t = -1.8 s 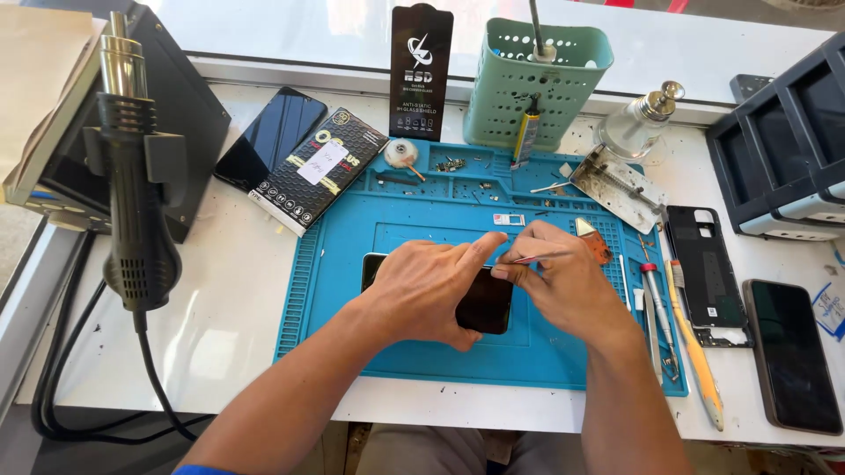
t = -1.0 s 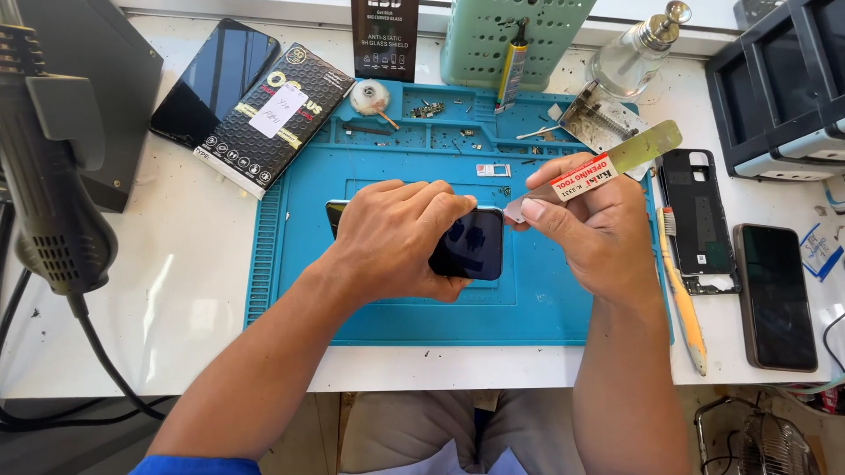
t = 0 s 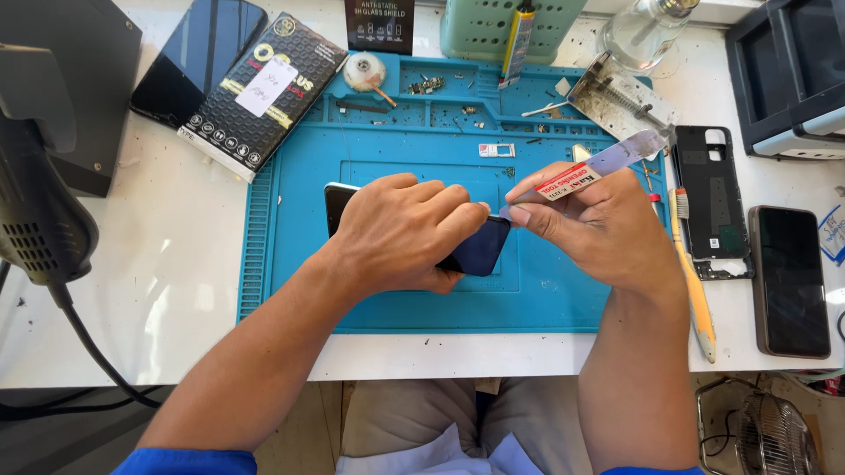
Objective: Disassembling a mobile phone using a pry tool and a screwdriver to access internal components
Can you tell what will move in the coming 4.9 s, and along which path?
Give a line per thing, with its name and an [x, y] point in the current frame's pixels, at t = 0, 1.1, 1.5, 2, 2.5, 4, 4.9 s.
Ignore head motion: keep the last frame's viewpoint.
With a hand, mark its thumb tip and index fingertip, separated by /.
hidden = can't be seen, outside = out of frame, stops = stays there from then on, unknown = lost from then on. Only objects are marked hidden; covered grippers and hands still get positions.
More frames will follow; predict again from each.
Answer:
black-screen smartphone with pale rim: [420, 231] [416, 236] [424, 237] [418, 236] [433, 246] [496, 194] [399, 158]
flat metal pry tool with red and white label: [578, 177] [511, 252] [542, 178] [512, 245] [545, 179] [686, 252] [599, 179]
left hand: [453, 267]/[473, 219] [452, 272]/[465, 225] [453, 274]/[463, 237] [454, 274]/[459, 234] [467, 287]/[470, 248] [495, 274]/[405, 105] [409, 126]/[396, 135]
right hand: [514, 211]/[512, 204] [499, 234]/[493, 228] [501, 220]/[547, 235] [503, 231]/[500, 232] [513, 225]/[511, 234] [589, 250]/[580, 246] [502, 199]/[502, 181]

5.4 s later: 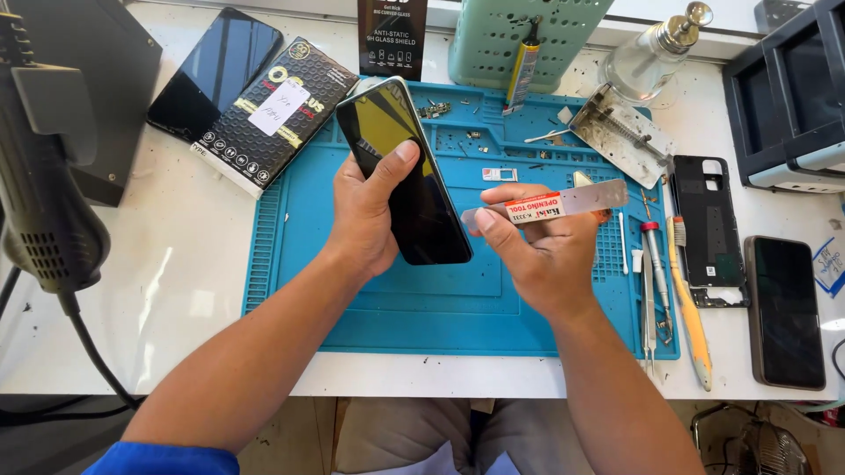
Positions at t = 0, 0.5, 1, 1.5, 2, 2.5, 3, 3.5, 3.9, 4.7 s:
black-screen smartphone with pale rim: [405, 173] [405, 170] [418, 173] [421, 176] [411, 178] [414, 175] [421, 168] [416, 171] [418, 174] [454, 203]
flat metal pry tool with red and white label: [543, 206] [538, 215] [523, 215] [526, 200] [532, 205] [535, 216] [532, 216] [530, 213] [548, 213] [590, 198]
left hand: [421, 143]/[405, 149] [411, 141]/[401, 149] [400, 140]/[418, 137] [397, 146]/[418, 147] [385, 132]/[405, 149] [405, 160]/[380, 142] [467, 191]/[379, 106] [445, 200]/[394, 117] [445, 204]/[397, 116] [492, 236]/[428, 131]
right hand: [479, 212]/[483, 199] [482, 209]/[488, 202] [504, 193]/[493, 187] [502, 188]/[495, 184] [486, 204]/[486, 201] [474, 213]/[476, 205] [476, 207]/[480, 197] [471, 216]/[474, 209] [484, 216]/[486, 209] [527, 190]/[526, 180]

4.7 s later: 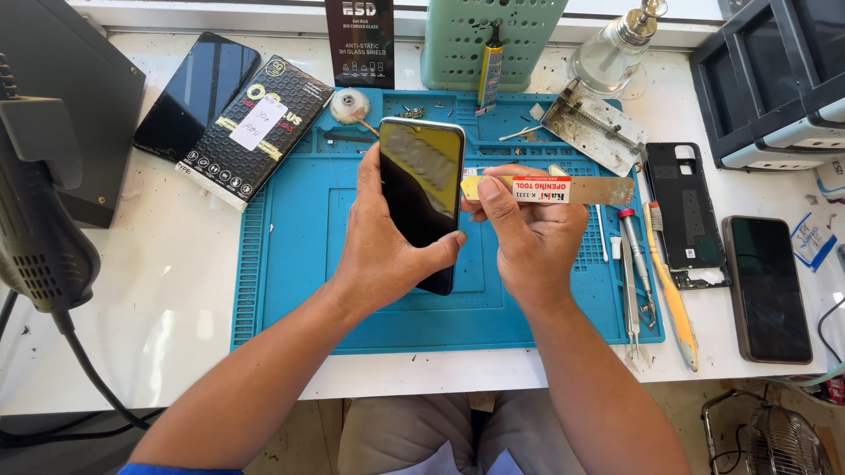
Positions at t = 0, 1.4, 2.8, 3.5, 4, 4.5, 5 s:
black-screen smartphone with pale rim: [420, 205] [423, 237] [436, 241] [435, 248] [435, 253] [429, 261] [427, 261]
flat metal pry tool with red and white label: [547, 190] [536, 193] [521, 195] [531, 172] [542, 175] [551, 179] [564, 175]
left hand: [458, 234]/[390, 137] [427, 180]/[424, 182] [440, 191]/[432, 193] [447, 198]/[437, 197] [453, 205]/[440, 201] [456, 210]/[448, 209] [451, 203]/[451, 207]
right hand: [486, 186]/[486, 178] [476, 195]/[475, 188] [472, 169]/[473, 173] [475, 167]/[471, 173] [480, 179]/[478, 180] [485, 193]/[482, 189] [500, 182]/[495, 182]

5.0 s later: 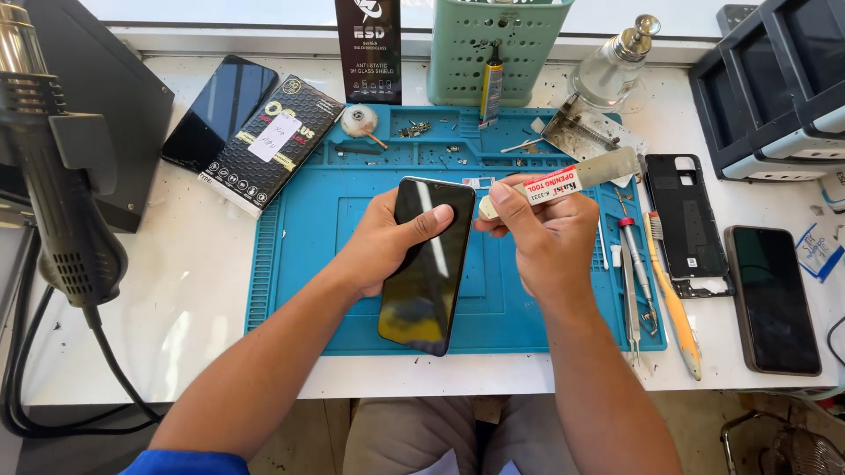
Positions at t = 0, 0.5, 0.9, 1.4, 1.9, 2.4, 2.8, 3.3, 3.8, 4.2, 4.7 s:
black-screen smartphone with pale rim: [428, 265] [428, 272] [428, 274] [423, 280] [421, 286] [423, 283] [421, 281] [424, 280] [423, 287] [419, 290] [424, 285]
flat metal pry tool with red and white label: [557, 183] [558, 183] [557, 181] [540, 183] [485, 218] [559, 176] [560, 199] [557, 198] [555, 198] [536, 208] [511, 216]
left hand: [450, 210]/[451, 214] [454, 215]/[455, 218] [458, 222]/[456, 225] [461, 237]/[456, 233] [461, 244]/[451, 241] [458, 235]/[453, 236] [452, 231]/[454, 229] [458, 237]/[455, 230] [465, 253]/[460, 242] [463, 262]/[457, 252] [461, 248]/[454, 239]
right hand: [496, 190]/[493, 190] [498, 187]/[496, 187] [497, 187]/[496, 187] [485, 197]/[485, 198] [466, 209]/[466, 210] [498, 191]/[493, 181] [501, 200]/[495, 192] [494, 206]/[493, 198] [492, 220]/[492, 211] [488, 232]/[487, 228] [477, 212]/[476, 218]

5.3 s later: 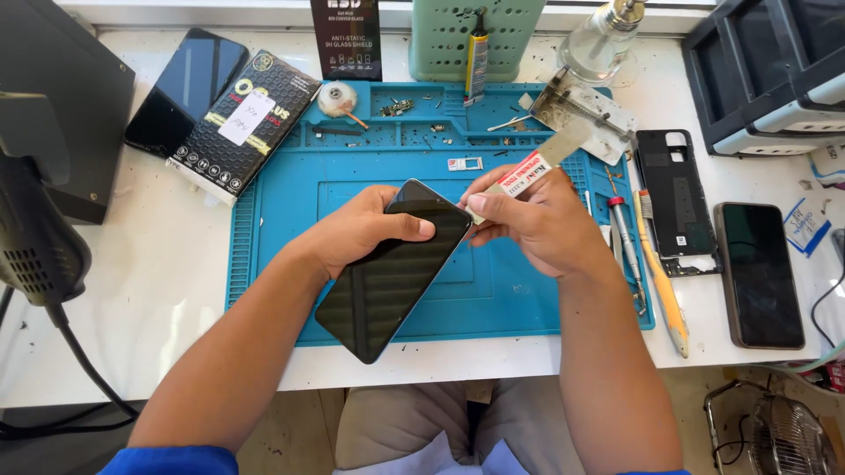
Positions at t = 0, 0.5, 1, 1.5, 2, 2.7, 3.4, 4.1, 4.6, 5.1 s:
black-screen smartphone with pale rim: [395, 270] [382, 244] [390, 230] [386, 220] [392, 229] [391, 233] [388, 239] [386, 242] [388, 248] [391, 250]
flat metal pry tool with red and white label: [528, 173] [518, 178] [524, 171] [527, 177] [543, 166] [533, 173] [507, 193] [461, 198] [509, 170] [522, 169]
left hand: [440, 233]/[432, 233] [419, 219]/[415, 193] [441, 241]/[404, 159] [430, 253]/[419, 149] [432, 271]/[437, 168] [430, 271]/[439, 171] [434, 274]/[430, 182] [434, 277]/[431, 196] [430, 277]/[443, 203] [432, 280]/[455, 209]
right hand: [469, 199]/[466, 196] [460, 201]/[456, 193] [467, 190]/[465, 183] [471, 203]/[465, 196] [483, 174]/[479, 164] [469, 176]/[470, 168] [454, 179]/[456, 175] [444, 186]/[442, 184] [455, 194]/[453, 190] [468, 205]/[468, 198]

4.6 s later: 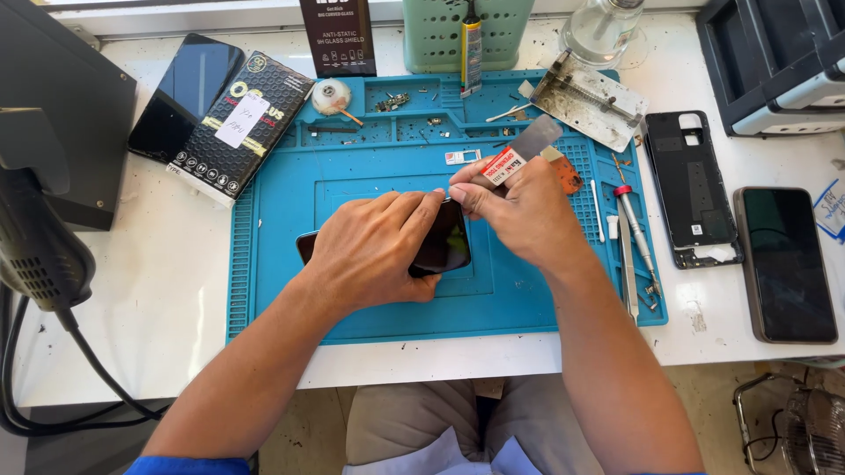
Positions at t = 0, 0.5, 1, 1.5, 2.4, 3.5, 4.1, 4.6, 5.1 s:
flat metal pry tool with red and white label: [507, 161] [519, 160] [538, 159] [536, 158] [526, 167] [453, 223] [501, 174] [529, 157] [475, 220]
left hand: [430, 272]/[440, 197] [433, 276]/[451, 203] [438, 272]/[457, 192] [438, 272]/[457, 191] [439, 284]/[456, 209] [429, 288]/[427, 229] [436, 287]/[433, 230] [442, 281]/[439, 225] [435, 272]/[431, 235]
right hand: [452, 188]/[451, 184] [464, 198]/[466, 191] [470, 178]/[471, 178] [469, 179]/[469, 179] [462, 201]/[462, 194] [447, 209]/[445, 210] [447, 197]/[457, 200] [478, 188]/[474, 186] [463, 208]/[450, 208]

